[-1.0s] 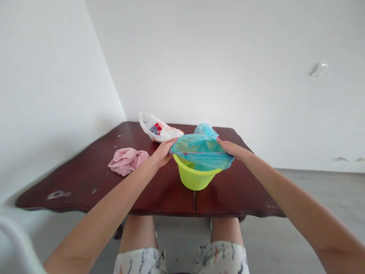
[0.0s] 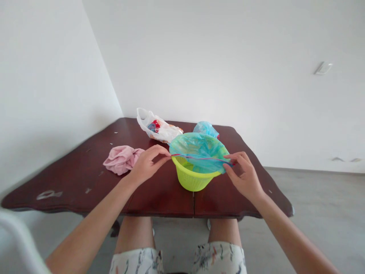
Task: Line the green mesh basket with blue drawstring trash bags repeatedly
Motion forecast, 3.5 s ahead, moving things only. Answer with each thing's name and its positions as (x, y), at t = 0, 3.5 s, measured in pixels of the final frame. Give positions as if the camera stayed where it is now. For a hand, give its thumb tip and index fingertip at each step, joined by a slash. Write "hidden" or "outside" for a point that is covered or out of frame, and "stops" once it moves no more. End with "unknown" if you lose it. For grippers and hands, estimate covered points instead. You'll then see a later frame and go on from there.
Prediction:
blue drawstring trash bag: (200, 154) (195, 164)
right hand: (225, 164)/(224, 159) (227, 176)/(226, 177)

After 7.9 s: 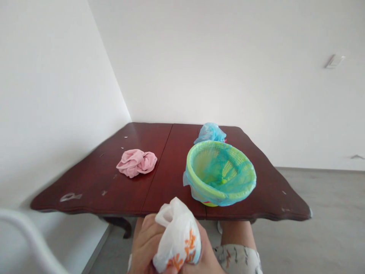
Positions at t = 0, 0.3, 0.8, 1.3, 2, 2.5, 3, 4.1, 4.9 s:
white printed plastic bag: (177, 237) (189, 258) (172, 157) (226, 172) (218, 169) stops
left hand: (174, 261)/(169, 239) (175, 266)/(178, 232) (169, 158)/(151, 155) (216, 178)/(220, 171) (187, 148)/(194, 149) (185, 183)/(191, 181) (186, 183)/(191, 184) (205, 195)/(204, 189) (197, 181)/(196, 181)
right hand: outside/(171, 227) outside/(177, 238) (199, 256)/(193, 222) (225, 227)/(216, 230) (248, 201)/(258, 190) (235, 198)/(234, 195) (238, 198)/(235, 195) (241, 195)/(242, 196) (246, 193)/(245, 189)

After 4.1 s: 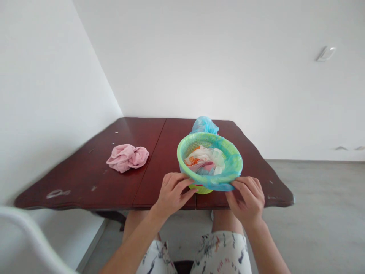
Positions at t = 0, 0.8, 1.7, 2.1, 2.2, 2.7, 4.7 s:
blue drawstring trash bag: (210, 165) (210, 163) (208, 157) (210, 154) (209, 154) (208, 148) (213, 154)
left hand: (194, 187)/(192, 181) (184, 173)/(183, 173) (171, 146)/(169, 149) (184, 134)/(181, 134) (186, 136)/(182, 134) (176, 130)/(175, 129) (180, 120)/(183, 115)
right hand: (227, 185)/(228, 186) (231, 183)/(231, 180) (246, 155)/(244, 154) (245, 144)/(241, 145) (243, 142)/(240, 143) (244, 137)/(241, 135) (267, 139)/(270, 117)

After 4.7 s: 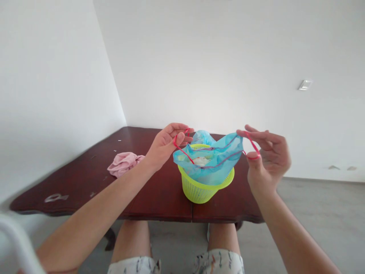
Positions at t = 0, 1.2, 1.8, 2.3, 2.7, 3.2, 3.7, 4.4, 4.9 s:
blue drawstring trash bag: (209, 160) (205, 160) (204, 162) (200, 162) (199, 163) (195, 159) (200, 167) (202, 163) (203, 166)
left hand: (185, 133)/(186, 130) (193, 109)/(193, 104) (225, 145)/(221, 129) (201, 109)/(201, 120) (190, 103)/(191, 115) (190, 126)/(187, 131) (188, 139)/(194, 153) (172, 140)/(168, 154) (192, 158)/(183, 156)
right hand: (246, 150)/(250, 135) (233, 127)/(234, 125) (205, 113)/(201, 108) (197, 126)/(201, 129) (194, 141)/(198, 143) (197, 145)/(194, 137) (189, 143)/(190, 154) (231, 133)/(230, 147) (221, 145)/(213, 152)

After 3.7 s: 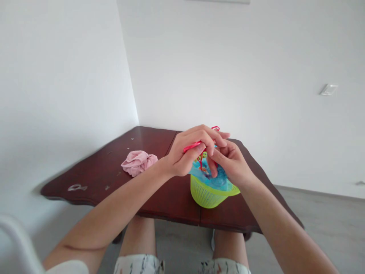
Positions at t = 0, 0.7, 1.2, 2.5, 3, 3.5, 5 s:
blue drawstring trash bag: (212, 171) (213, 167) (213, 170) (218, 169) (224, 120) (188, 137) (188, 144)
green mesh basket: (212, 183) (212, 183) (212, 183) (208, 177) (201, 173) stops
pink cloth: (139, 163) (139, 163) (139, 163) (139, 163) (139, 163) (139, 163) (145, 167)
left hand: (208, 143)/(211, 157) (187, 142)/(182, 155) (203, 161)/(193, 159) (191, 178)/(191, 157) (184, 175)/(188, 161) (188, 172)/(192, 168) (149, 170)/(148, 162)
right hand: (206, 147)/(204, 157) (246, 139)/(243, 153) (236, 150)/(227, 156) (210, 161)/(209, 159) (232, 95)/(233, 93) (191, 132)/(194, 132) (223, 208)/(222, 197)

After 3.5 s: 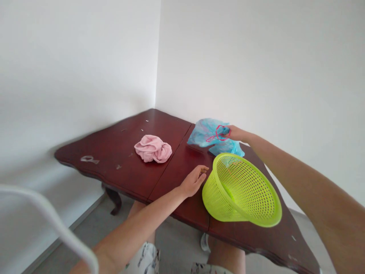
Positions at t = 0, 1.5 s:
blue drawstring trash bag: (209, 134) (206, 142)
pink cloth: (153, 149) (158, 155)
left hand: (206, 174)/(209, 170) (162, 159)/(161, 150)
right hand: (217, 130)/(220, 131) (237, 223)/(234, 209)

